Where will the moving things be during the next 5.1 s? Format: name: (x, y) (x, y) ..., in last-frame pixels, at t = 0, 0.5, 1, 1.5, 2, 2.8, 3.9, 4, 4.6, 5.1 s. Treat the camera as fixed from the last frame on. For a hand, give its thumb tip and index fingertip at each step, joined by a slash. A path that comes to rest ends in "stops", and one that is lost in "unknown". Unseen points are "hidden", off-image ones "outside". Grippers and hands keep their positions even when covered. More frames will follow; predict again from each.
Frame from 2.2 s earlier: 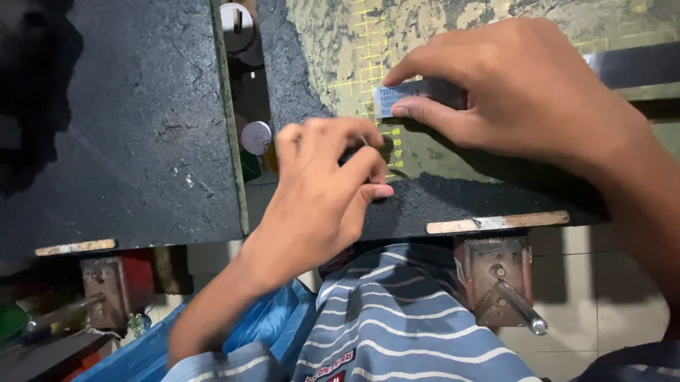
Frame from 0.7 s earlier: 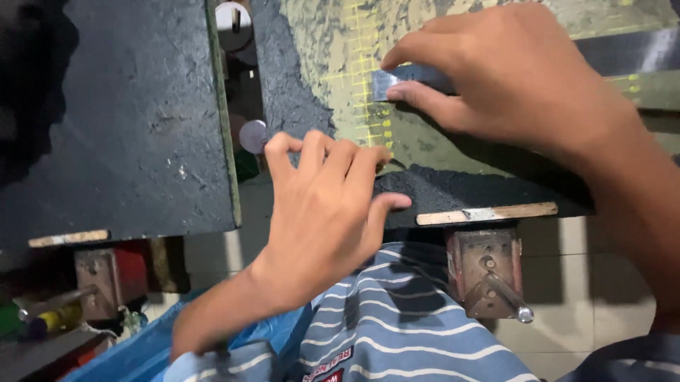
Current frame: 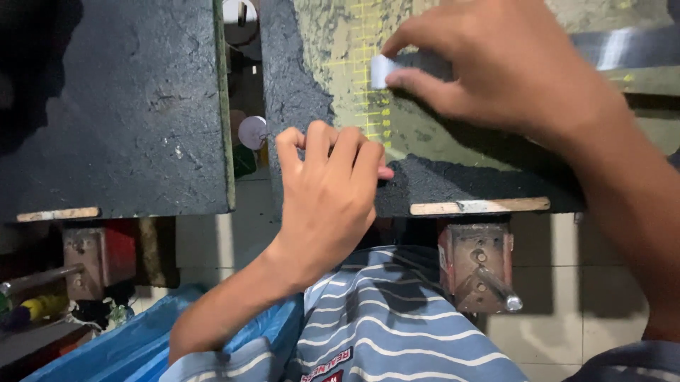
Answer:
long steel ruler: (597, 51) (561, 60) (546, 55) (541, 47) (543, 47) (500, 39) (665, 17) (644, 35) (470, 47) (471, 48)
left hand: (374, 143)/(364, 169) (358, 152)/(370, 168) (354, 147)/(369, 166) (363, 151)/(366, 171) (361, 152)/(369, 162) (368, 135)/(369, 159) (200, 267)/(235, 275) (294, 243)/(312, 198) (322, 136)/(317, 143) (314, 145)/(325, 134)
right hand: (395, 80)/(392, 53) (385, 154)/(370, 142) (391, 152)/(372, 140) (398, 138)/(374, 142) (395, 152)/(378, 144) (412, 78)/(404, 56) (404, 57)/(399, 27) (400, 54)/(398, 26) (401, 73)/(395, 39) (402, 72)/(394, 39)

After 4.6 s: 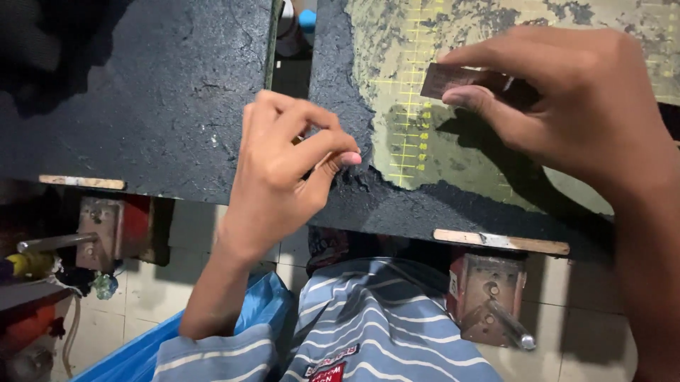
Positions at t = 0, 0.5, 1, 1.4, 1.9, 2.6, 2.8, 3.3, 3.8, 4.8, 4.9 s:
long steel ruler: (515, 89) (517, 90) (516, 95) (645, 142) (558, 208) (528, 215) (533, 236) (537, 236) (542, 234) (572, 169) (549, 163)
left hand: (360, 149)/(354, 154) (350, 155)/(363, 147) (391, 166)/(356, 158) (363, 149)/(342, 161) (360, 155)/(338, 169) (355, 153)/(331, 172) (355, 153)/(333, 169) (354, 156)/(332, 172) (354, 156)/(334, 171) stops
right hand: (444, 101)/(443, 69) (446, 101)/(443, 69) (449, 103)/(446, 73) (430, 125)/(419, 92) (385, 149)/(410, 138) (373, 146)/(385, 126) (373, 169)/(385, 146) (375, 169)/(386, 149) (376, 176)/(391, 161) (390, 173)/(389, 154) (380, 159)/(380, 140)

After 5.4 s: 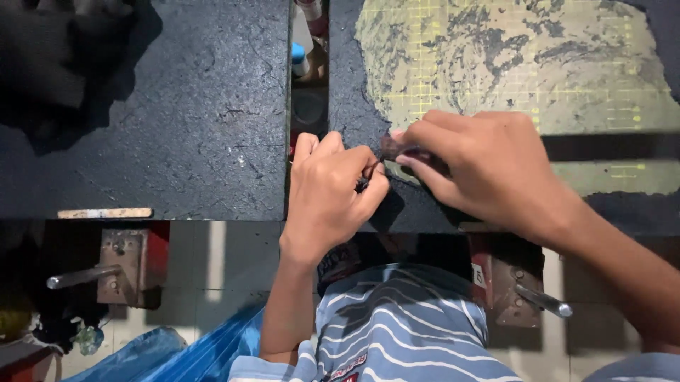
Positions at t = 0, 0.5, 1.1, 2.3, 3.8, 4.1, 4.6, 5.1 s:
long steel ruler: (563, 147) (570, 141) (585, 148) (568, 150) (565, 154) (568, 130) (570, 109) (592, 106)
left hand: (375, 165)/(362, 181) (377, 167)/(362, 183) (378, 165)/(365, 181) (376, 168)/(365, 183) (378, 159)/(363, 193) (378, 158)/(362, 192) (377, 159)/(361, 191) (391, 156)/(365, 190)
right hand: (401, 165)/(402, 153) (406, 168)/(407, 158) (418, 179)/(415, 165) (404, 161)/(405, 140) (407, 171)/(400, 147) (408, 163)/(400, 142) (417, 166)/(410, 153) (435, 165)/(425, 150)

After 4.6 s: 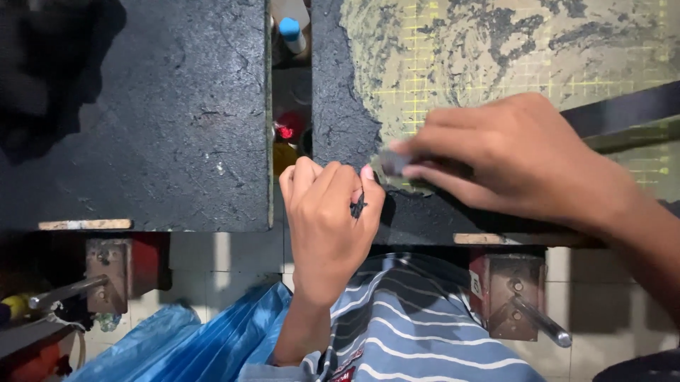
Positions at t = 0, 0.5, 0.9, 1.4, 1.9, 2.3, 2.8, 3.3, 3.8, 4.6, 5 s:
long steel ruler: (586, 120) (614, 120) (665, 117) (663, 124) (651, 118) (585, 149) (574, 138) (581, 131) (581, 127) (587, 114) (583, 111)
left hand: (366, 171)/(348, 208) (377, 176)/(352, 208) (403, 237)/(372, 171) (402, 200)/(389, 185) (403, 183)/(382, 177) (407, 182)/(381, 191) (398, 179)/(380, 192) (394, 179)/(383, 191) stops
right hand: (410, 178)/(403, 163) (429, 180)/(419, 163) (443, 135)/(444, 93) (441, 136)/(441, 102) (438, 147)/(434, 113) (414, 188)/(400, 166) (408, 180)/(394, 160) (417, 179)/(399, 156) (420, 181)/(408, 161) (436, 192)/(412, 172) (432, 188)/(410, 173)

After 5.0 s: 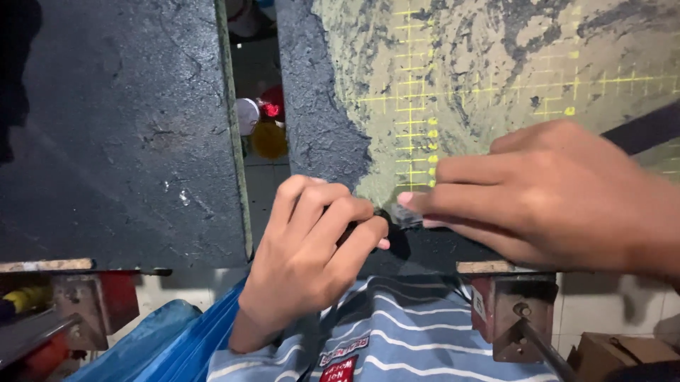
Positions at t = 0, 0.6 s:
long steel ruler: (629, 138) outside
left hand: (389, 222)/(374, 229) (389, 264)/(374, 243)
right hand: (434, 223)/(406, 202) (442, 156)/(429, 108)

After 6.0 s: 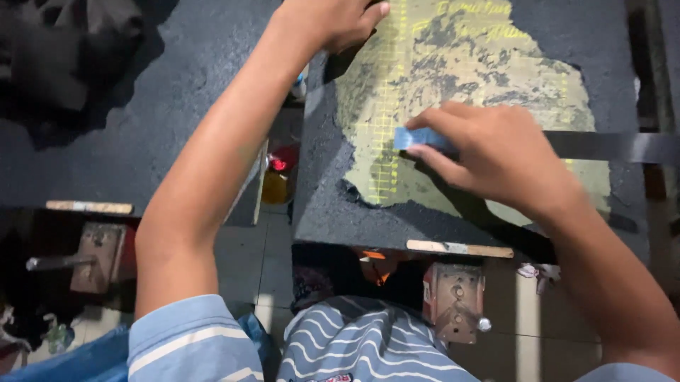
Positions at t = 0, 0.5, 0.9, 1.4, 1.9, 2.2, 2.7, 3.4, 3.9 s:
long steel ruler: (565, 145) (562, 155) (535, 152) (485, 185) (481, 160) (498, 147) (515, 142) (480, 165) (430, 129)
right hand: (412, 153)/(413, 128) (414, 150)/(421, 105) (394, 162)/(396, 127) (354, 181)/(360, 162) (361, 177)/(359, 161) (373, 168)/(372, 148) (388, 151)/(387, 129) (364, 183)/(353, 160) (390, 137)/(394, 112)

